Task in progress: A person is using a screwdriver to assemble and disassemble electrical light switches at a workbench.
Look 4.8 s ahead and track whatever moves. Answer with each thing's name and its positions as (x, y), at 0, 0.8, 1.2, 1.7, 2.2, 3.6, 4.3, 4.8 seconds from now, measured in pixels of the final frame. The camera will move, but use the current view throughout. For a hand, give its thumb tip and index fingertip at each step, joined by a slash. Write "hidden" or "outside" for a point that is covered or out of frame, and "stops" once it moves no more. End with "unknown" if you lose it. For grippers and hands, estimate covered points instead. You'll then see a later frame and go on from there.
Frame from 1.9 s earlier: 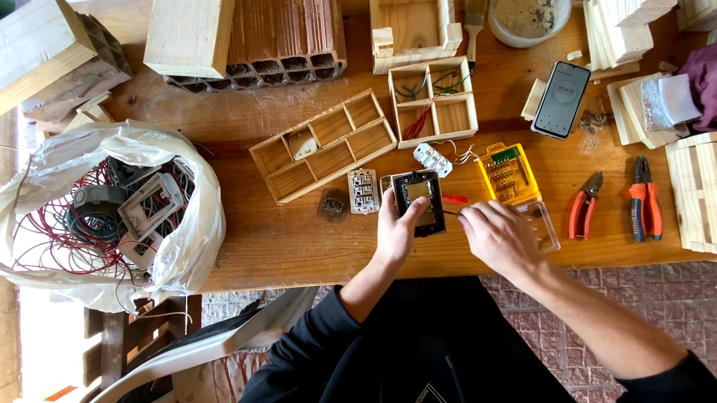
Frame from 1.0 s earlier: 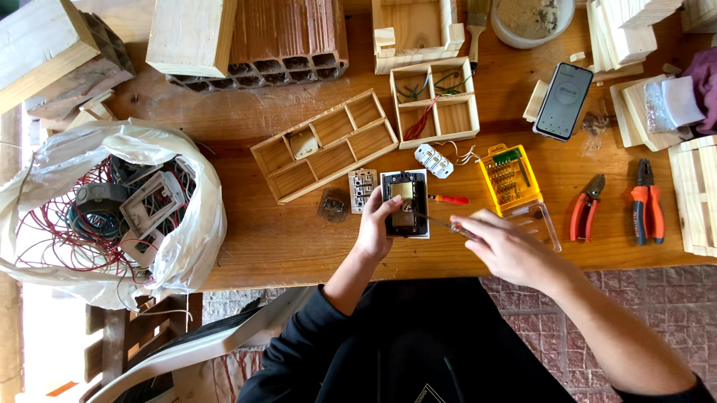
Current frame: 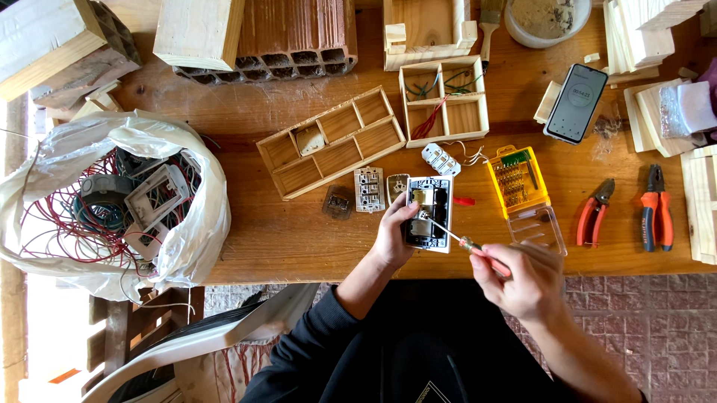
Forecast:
long orange and grey screwdriver: (470, 246) (475, 248) (476, 243) (474, 239) (476, 237) (480, 231) (478, 236) (473, 241)
left hand: (417, 206)/(425, 193) (424, 206)/(420, 196) (423, 202)/(420, 191) (426, 205)/(420, 194) (414, 202)/(409, 196) (420, 204)/(411, 193) stops
right hand: (473, 256)/(487, 250) (485, 274)/(487, 256) (488, 277)/(486, 258) (487, 262)/(483, 248) (491, 247)/(486, 226) (480, 241)/(484, 227) (470, 245)/(478, 233) (473, 245)/(470, 244)

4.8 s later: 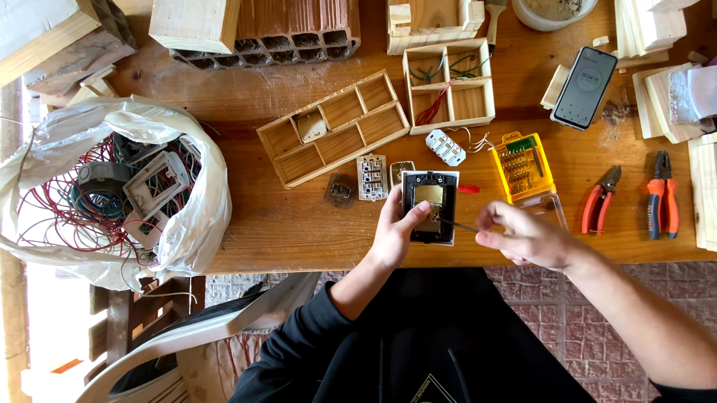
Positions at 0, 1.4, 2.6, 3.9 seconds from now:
black and white light switch assembly: (430, 207) (427, 204) (427, 209) (405, 184)
left hand: (427, 201)/(421, 184) (424, 203)/(415, 184) (429, 206)/(419, 189) (399, 178)/(389, 165)
right hand: (480, 233)/(477, 233) (486, 226)/(477, 236) (477, 247)/(476, 242) (467, 234)/(470, 244)

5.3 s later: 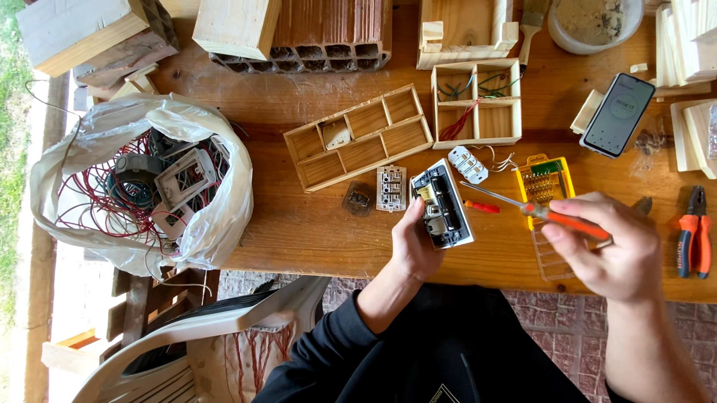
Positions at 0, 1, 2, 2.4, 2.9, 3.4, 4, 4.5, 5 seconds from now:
black and white light switch assembly: (441, 205) (451, 216) (453, 226) (452, 228) (456, 234) (454, 229) (454, 223) stops
long orange and grey screwdriver: (538, 212) (499, 245) (509, 249) (503, 248) (505, 256) (511, 249) (525, 240) stops
left hand: (422, 199)/(439, 188) (435, 218)/(440, 200) (439, 224)/(441, 210) (440, 225)/(439, 215) (444, 229)/(446, 216) (446, 227)/(445, 210) (448, 224)/(439, 207) (453, 224)/(443, 210) (454, 222)/(441, 204)
right hand: (550, 228)/(556, 210) (511, 241)/(520, 246) (518, 272)/(519, 248) (534, 270)/(513, 260) (559, 251)/(513, 268) (528, 281)/(511, 224) (534, 260)/(562, 245) (534, 251)/(546, 231) (529, 257)/(543, 244)

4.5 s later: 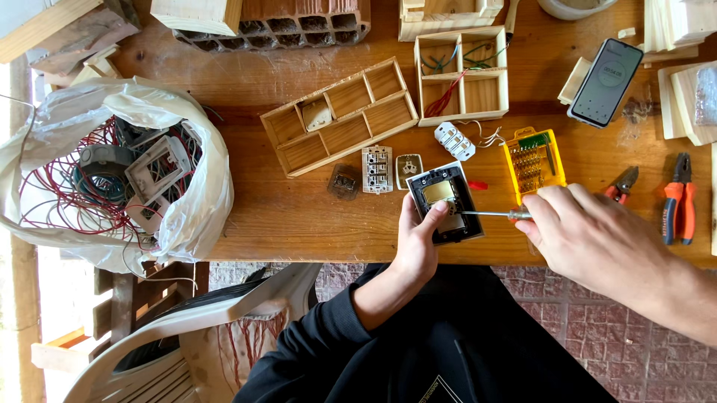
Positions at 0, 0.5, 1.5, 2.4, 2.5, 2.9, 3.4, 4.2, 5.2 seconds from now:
black and white light switch assembly: (445, 204) (444, 199) (433, 186) (414, 184) (419, 185) (431, 190) (446, 198) (445, 201) (448, 211)
long orange and grey screwdriver: (518, 215) (515, 219) (505, 206) hidden hidden hidden hidden hidden hidden
red precision screwdriver with yellow collar: (477, 185) (477, 185) (477, 185) (465, 181) (464, 183) (526, 200) (506, 238) (503, 243) (498, 237)
left hand: (442, 203)/(432, 189) (443, 201)/(430, 183) (436, 189)/(421, 175) (398, 187)/(394, 169) (407, 183)/(403, 163) (416, 187)/(420, 174) (433, 195)/(433, 184) (435, 197)/(433, 180) (443, 201)/(439, 195)
right hand: (525, 226)/(536, 205) (520, 232)/(534, 219) (509, 199)/(525, 204) (466, 184)/(477, 167) (470, 191)/(474, 180) (533, 218)/(544, 199) (511, 248)/(519, 234) (505, 260)/(520, 238) (538, 237)/(510, 244)

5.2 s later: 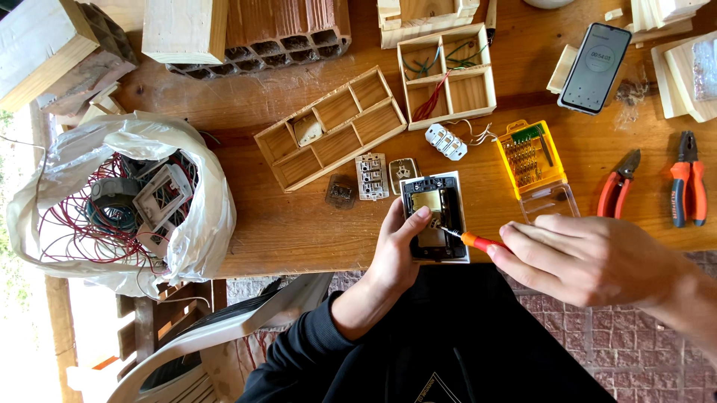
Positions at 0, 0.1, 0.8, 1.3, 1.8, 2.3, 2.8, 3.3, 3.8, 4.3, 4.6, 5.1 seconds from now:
black and white light switch assembly: (435, 218) (435, 218) (427, 206) (432, 206) (438, 203) (434, 198) (423, 187) (422, 185) (424, 180) stops
red precision screwdriver with yellow collar: (482, 243) (483, 243) (483, 230) (473, 230) (476, 215) (472, 195) (477, 175) (479, 175) (483, 169) (487, 169) (487, 178) (520, 178)
left hand: (428, 209)/(425, 203) (427, 209)/(428, 199) (416, 202)/(411, 196) (419, 201)/(412, 198) (418, 199)/(420, 188) (419, 193)/(418, 183) (413, 185)/(402, 176) (413, 184)/(401, 175) (416, 180)/(403, 171) (421, 178)/(404, 169) (423, 178)/(406, 169) (405, 185)/(399, 174)
right hand: (523, 240)/(493, 250) (524, 237)/(492, 249) (497, 242)/(504, 218) (497, 251)/(502, 233) (498, 229)/(506, 218) (503, 200)/(498, 188) (515, 169)/(511, 155) (511, 171)/(513, 159) (515, 166)/(522, 150) (524, 164)/(526, 151) (520, 169)/(531, 156) (565, 174)/(574, 164)

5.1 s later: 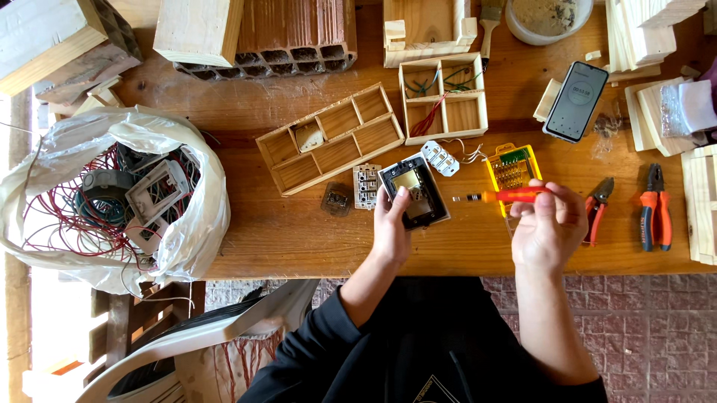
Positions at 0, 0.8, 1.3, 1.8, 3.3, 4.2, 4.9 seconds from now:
black and white light switch assembly: (413, 191) (427, 228) (421, 223) (425, 229) (418, 228) (419, 232) (425, 233)
red precision screwdriver with yellow collar: (506, 195) (497, 219) (482, 241) (475, 244) (471, 243) stops
left hand: (398, 196)/(393, 187) (425, 251)/(419, 187) (413, 238)/(400, 189) (418, 245)/(406, 198) (418, 244)/(402, 200) (418, 243)/(403, 202) (426, 245)/(411, 203)
right hand: (546, 193)/(554, 185) (540, 210)/(541, 201) (515, 255)/(531, 243) (500, 256)/(519, 247) (484, 255)/(478, 237) (467, 253)/(469, 226) (466, 247)/(466, 229)

